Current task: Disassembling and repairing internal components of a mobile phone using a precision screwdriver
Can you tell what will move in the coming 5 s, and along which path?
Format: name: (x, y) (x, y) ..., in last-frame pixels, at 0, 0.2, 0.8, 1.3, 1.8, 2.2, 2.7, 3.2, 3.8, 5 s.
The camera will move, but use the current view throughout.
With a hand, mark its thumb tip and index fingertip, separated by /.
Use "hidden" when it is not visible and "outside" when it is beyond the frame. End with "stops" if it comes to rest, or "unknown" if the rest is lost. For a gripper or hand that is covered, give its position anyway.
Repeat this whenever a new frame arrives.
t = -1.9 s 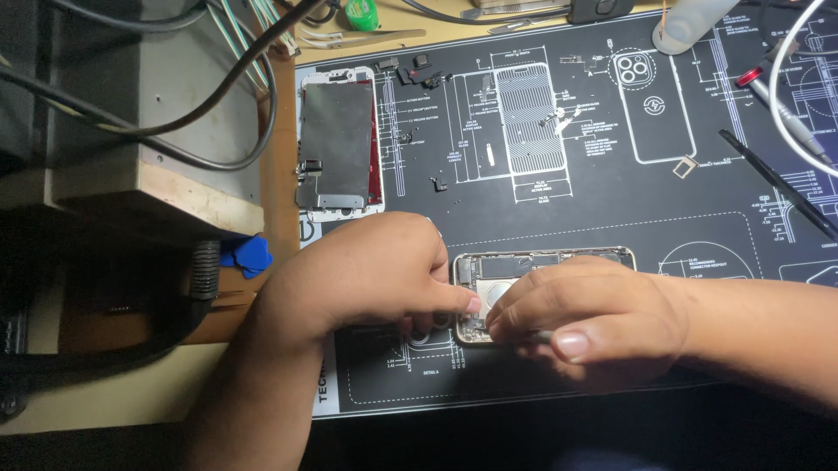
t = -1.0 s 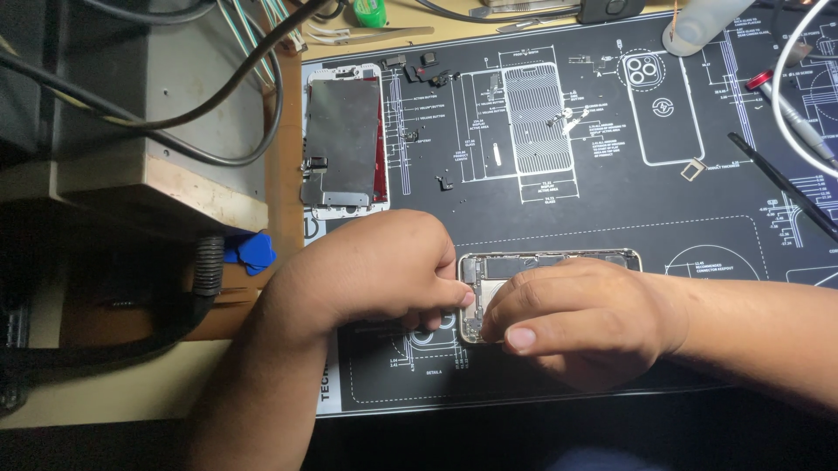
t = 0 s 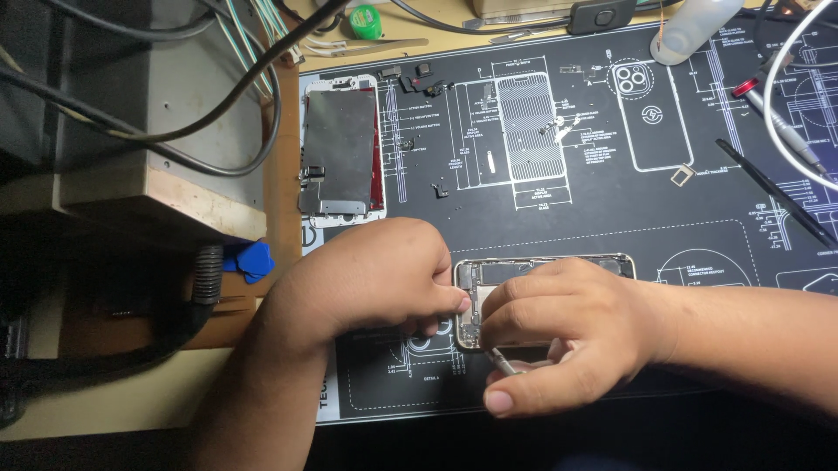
green-capped precision screwdriver: (501, 364) (506, 364) (507, 378) (502, 370) (502, 372) (542, 351) (516, 156) (510, 152) (553, 137) (542, 139)
small black phone bracket: (439, 191) (439, 191) (439, 190) hidden hidden hidden (417, 204) (412, 207) (412, 207) hidden
left hand: (459, 302)/(426, 331) (457, 247)/(414, 271) (430, 194)/(431, 193) (443, 193)/(438, 194) (436, 185)/(428, 198) (413, 177)/(399, 191) (411, 207)/(404, 212) (396, 201)/(401, 199) (394, 193)/(400, 198) (407, 195)/(412, 198)
right hand: (488, 403)/(488, 346) (489, 398)/(497, 385) (498, 403)/(495, 416) (483, 412)/(492, 400) (486, 404)/(491, 403) (559, 381)/(500, 332) (510, 174)/(544, 113) (505, 167)/(536, 114) (544, 139)/(596, 53) (542, 137)/(580, 68)

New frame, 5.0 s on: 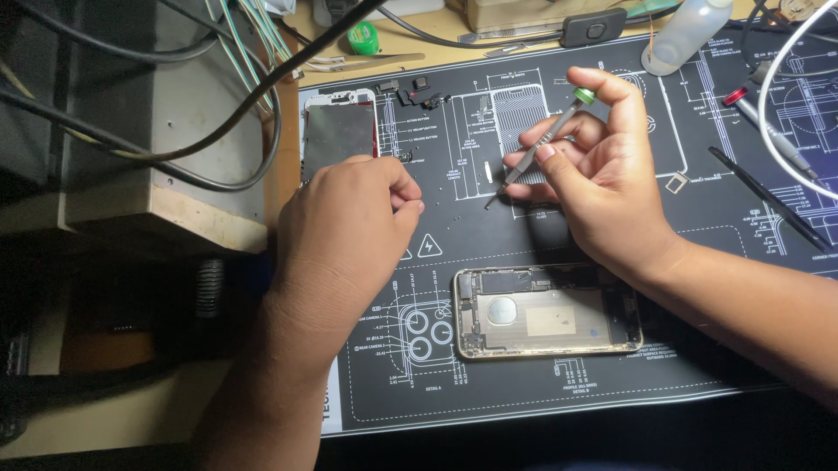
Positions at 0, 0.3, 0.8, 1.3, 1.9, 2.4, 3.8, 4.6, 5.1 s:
left hand: (405, 206)/(411, 208) (406, 206)/(411, 210) (408, 207)/(411, 212) (409, 206)/(412, 212) (410, 208)/(416, 213) (410, 206)/(414, 212) (408, 210)/(413, 218) (492, 243)/(482, 243) (479, 231)/(478, 232)
right hand: (537, 148)/(572, 81) (536, 142)/(576, 76) (516, 159)/(551, 89) (521, 152)/(563, 93) (527, 158)/(555, 87) (533, 156)/(557, 89) (535, 151)/(563, 82) (523, 168)/(563, 86) (532, 163)/(581, 79)

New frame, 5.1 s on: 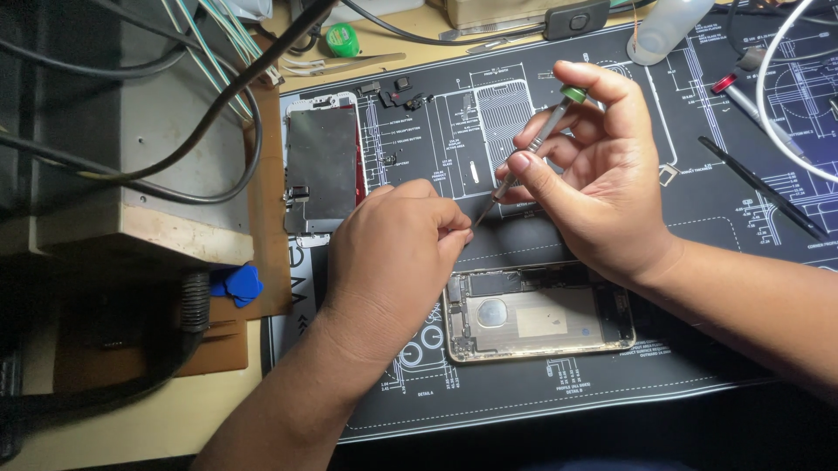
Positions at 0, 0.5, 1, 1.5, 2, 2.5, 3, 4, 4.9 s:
green-capped precision screwdriver: (526, 154) (525, 159) (520, 160) (519, 160) (522, 160) (483, 339) (489, 343) (472, 389) (481, 402)
left hand: (466, 233)/(466, 234) (468, 240)/(470, 233) (469, 242)/(468, 238) (469, 243)/(466, 240) (456, 241)/(450, 243) (446, 294)/(441, 280) (449, 292)/(443, 278) (446, 292)/(444, 277) (443, 285)/(440, 281)
right hand: (514, 163)/(559, 75) (508, 174)/(546, 86) (501, 177)/(538, 91) (499, 176)/(535, 91) (508, 171)/(547, 81) (499, 355)/(512, 330) (513, 373)/(499, 361) (480, 426)/(483, 401) (476, 428)/(490, 414)

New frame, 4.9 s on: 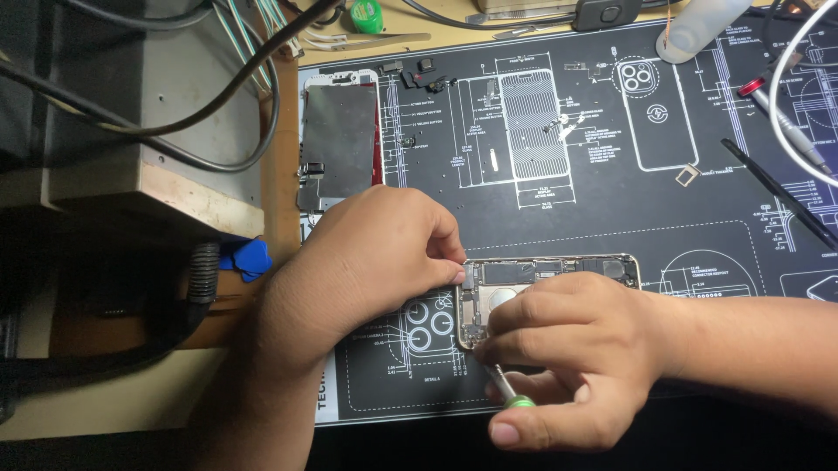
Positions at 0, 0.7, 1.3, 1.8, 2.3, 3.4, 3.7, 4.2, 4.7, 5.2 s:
green-capped precision screwdriver: (505, 387) (512, 391) (773, 132) (778, 141) stops
gold SIM card tray: (686, 175) (686, 175) (686, 175) (686, 175) (679, 179) hidden hidden (527, 261) (537, 261) (538, 267)
left hand: (455, 274)/(452, 269) (459, 276)/(454, 271) (460, 279)/(453, 272) (484, 282)/(462, 248) (485, 365)/(474, 264) (485, 360)/(479, 268) (485, 361)/(479, 268) (495, 360)/(475, 273) (483, 345)/(479, 278) (482, 346)/(478, 276)
right hand: (488, 416)/(504, 402) (493, 439)/(494, 435) (768, 142)/(784, 149) (709, 143)/(725, 155) (676, 189)/(691, 176) (525, 254)/(526, 250) (523, 254)/(525, 250) (532, 260)/(532, 260) (540, 261)/(537, 264) (551, 280)/(543, 278)

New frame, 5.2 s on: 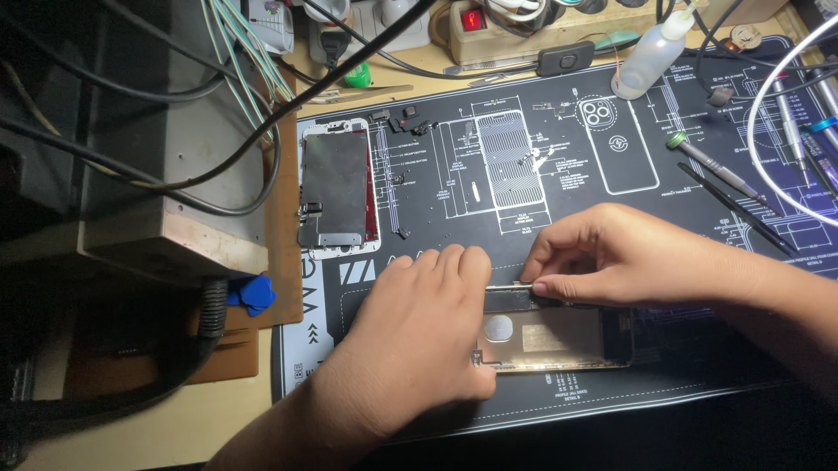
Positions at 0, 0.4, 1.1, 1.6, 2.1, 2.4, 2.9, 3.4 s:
red-capped precision screwdriver: (791, 128) (791, 128) (791, 128) (791, 128) (775, 104) (781, 126) (625, 261) (477, 157)
opened gold phone chassis: (543, 328) (544, 328) (546, 331) (553, 312) (558, 305) stops
left hand: (478, 362)/(469, 295) (484, 368)/(471, 297) (481, 364)/(469, 300) (501, 353)/(473, 298) (509, 346)/(453, 293) (374, 237)/(358, 260) (402, 288)/(375, 284) (396, 284)/(383, 287)
right hand: (536, 295)/(528, 293) (542, 292)/(535, 299) (543, 293)/(523, 292) (794, 147)/(804, 144) (770, 114)/(794, 119) (760, 144)/(799, 147) (613, 288)/(604, 288) (479, 171)/(461, 127)

